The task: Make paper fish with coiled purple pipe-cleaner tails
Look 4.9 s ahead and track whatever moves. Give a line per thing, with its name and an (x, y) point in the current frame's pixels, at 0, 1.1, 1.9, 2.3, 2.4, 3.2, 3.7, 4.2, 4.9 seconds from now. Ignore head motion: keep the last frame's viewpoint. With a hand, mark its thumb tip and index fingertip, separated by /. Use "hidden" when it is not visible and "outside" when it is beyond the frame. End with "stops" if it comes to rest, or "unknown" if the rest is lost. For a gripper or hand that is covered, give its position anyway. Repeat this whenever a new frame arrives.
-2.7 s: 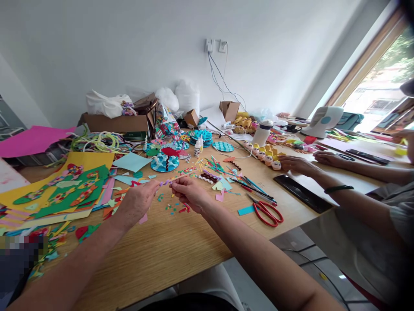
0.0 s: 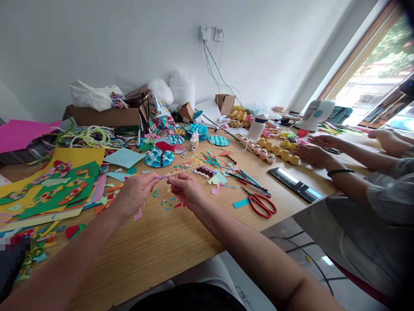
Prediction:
coiled purple pipe cleaner: (162, 177) (164, 196) (160, 180) (160, 179) (159, 179) (161, 179) (169, 191) (174, 197) (169, 177)
thin wooden skewer: (178, 173) (196, 198) (178, 174) (175, 174) (175, 174) (176, 170) (185, 184) (196, 202) (176, 168)
left hand: (159, 180)/(156, 188) (155, 197)/(152, 207) (150, 186)/(156, 187) (157, 182)/(157, 181) (157, 181)/(158, 178) (162, 180)/(162, 186) (169, 192)/(167, 199) (166, 199)/(173, 202) (172, 180)/(170, 187)
right hand: (167, 179)/(169, 182) (175, 196)/(175, 195) (167, 178)/(168, 182) (169, 176)/(170, 178) (169, 176)/(170, 179) (171, 184)/(165, 180) (174, 190)/(174, 193) (181, 198)/(183, 197) (172, 176)/(173, 178)

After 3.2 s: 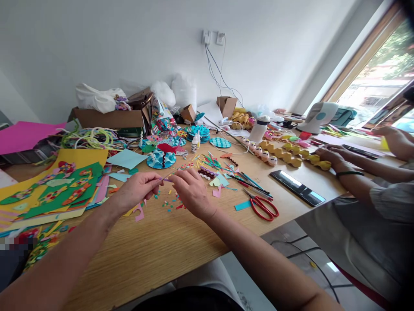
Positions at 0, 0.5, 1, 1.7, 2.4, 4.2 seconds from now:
coiled purple pipe cleaner: (163, 180) (171, 192) (177, 198) (172, 178) (169, 179) (170, 173)
thin wooden skewer: (178, 171) (187, 186) (198, 204) (178, 170) hidden (184, 167)
left hand: (164, 181)/(164, 187) (171, 193)/(169, 200) (168, 200)/(175, 203) (175, 181)/(172, 188) (167, 179)/(167, 185) (167, 175)/(168, 180)
right hand: (173, 185)/(167, 181) (176, 191)/(176, 194) (183, 199)/(186, 198) (174, 177)/(176, 179) (170, 179)/(172, 182) (171, 171)/(173, 176)

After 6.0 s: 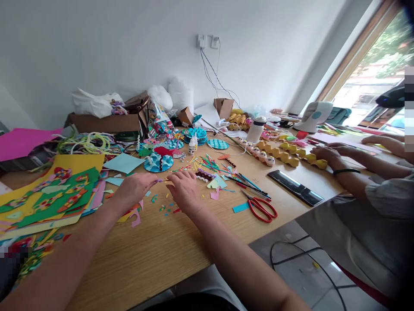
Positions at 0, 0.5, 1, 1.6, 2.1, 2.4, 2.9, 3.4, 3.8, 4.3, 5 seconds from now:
coiled purple pipe cleaner: (160, 181) (155, 178) (139, 183) (129, 182) (121, 181) (134, 183) (143, 188) (147, 190) (153, 195) (154, 193) (153, 189)
thin wooden skewer: (166, 181) (162, 180) (154, 188) (152, 188) (196, 186) (235, 188) (230, 188) (236, 199) stops
left hand: (158, 181)/(158, 184) (151, 183)/(151, 184) (154, 187)/(153, 186) (148, 184)/(146, 184) (140, 181)/(137, 180) (152, 188)/(151, 187) (160, 196)/(159, 194) (165, 199)/(163, 199) (169, 205)/(167, 206) (167, 206)/(163, 211) (155, 188)/(153, 187)
right hand: (167, 184)/(167, 182) (166, 183)/(164, 186) (159, 192)/(156, 196) (162, 191)/(159, 195) (204, 192)/(201, 194) (238, 192)/(234, 189) (231, 191)/(228, 191) (190, 181)/(189, 171) (182, 192)/(182, 177) (159, 203)/(158, 199) (159, 191)/(160, 193)

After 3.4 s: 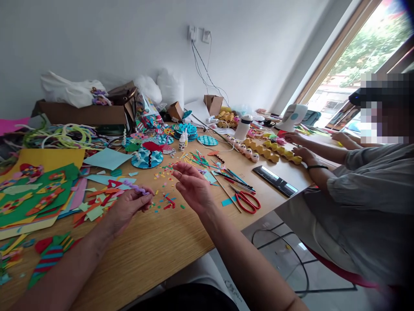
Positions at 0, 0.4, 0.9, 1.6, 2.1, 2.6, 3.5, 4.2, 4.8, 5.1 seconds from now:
coiled purple pipe cleaner: (136, 187) (143, 193) (144, 191) (143, 187) (143, 188) (146, 191) (192, 170) stops
left hand: (155, 196)/(153, 196) (160, 202)/(158, 203) (158, 203)/(153, 208) (144, 185)/(142, 184) (138, 180)/(142, 183) (145, 186)/(142, 188) (154, 192)/(153, 193) (152, 192)/(149, 196) (147, 195)/(147, 197) (150, 196)/(146, 203)
right hand: (182, 177)/(181, 167) (174, 188)/(174, 173) (149, 200)/(148, 197) (149, 188)/(150, 190) (151, 189)/(152, 192) (151, 192)/(152, 193) (197, 171)/(195, 172) (211, 157)/(209, 159) (216, 159)/(217, 157) (216, 159)/(214, 158)

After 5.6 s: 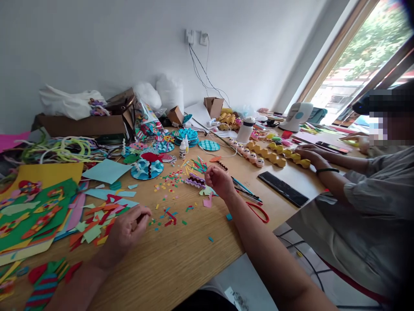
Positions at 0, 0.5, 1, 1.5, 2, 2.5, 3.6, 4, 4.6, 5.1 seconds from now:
left hand: (149, 215)/(150, 217) (139, 204)/(137, 208) (142, 204)/(140, 214) (146, 206)/(143, 218) (148, 209)/(145, 218) (153, 215)/(149, 219) (147, 206)/(146, 219) (148, 204)/(145, 217) (149, 208)/(144, 217) (155, 214)/(155, 220)
right hand: (212, 170)/(209, 172) (204, 174)/(204, 176) (167, 200)/(169, 195) (138, 211)/(147, 209) (139, 216)/(151, 210) (140, 220)/(151, 217) (148, 205)/(149, 210) (144, 210)/(149, 208) (143, 211)/(149, 211) (154, 219)/(155, 218)

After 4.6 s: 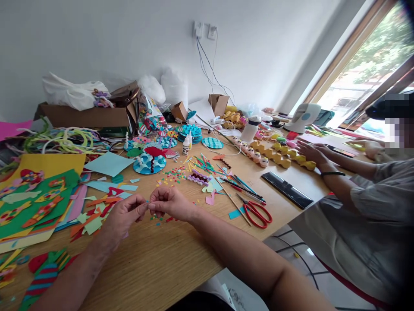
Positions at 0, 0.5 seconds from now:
left hand: (152, 203)/(147, 212) (158, 209)/(158, 216)
right hand: (146, 206)/(151, 206) (158, 215)/(158, 214)

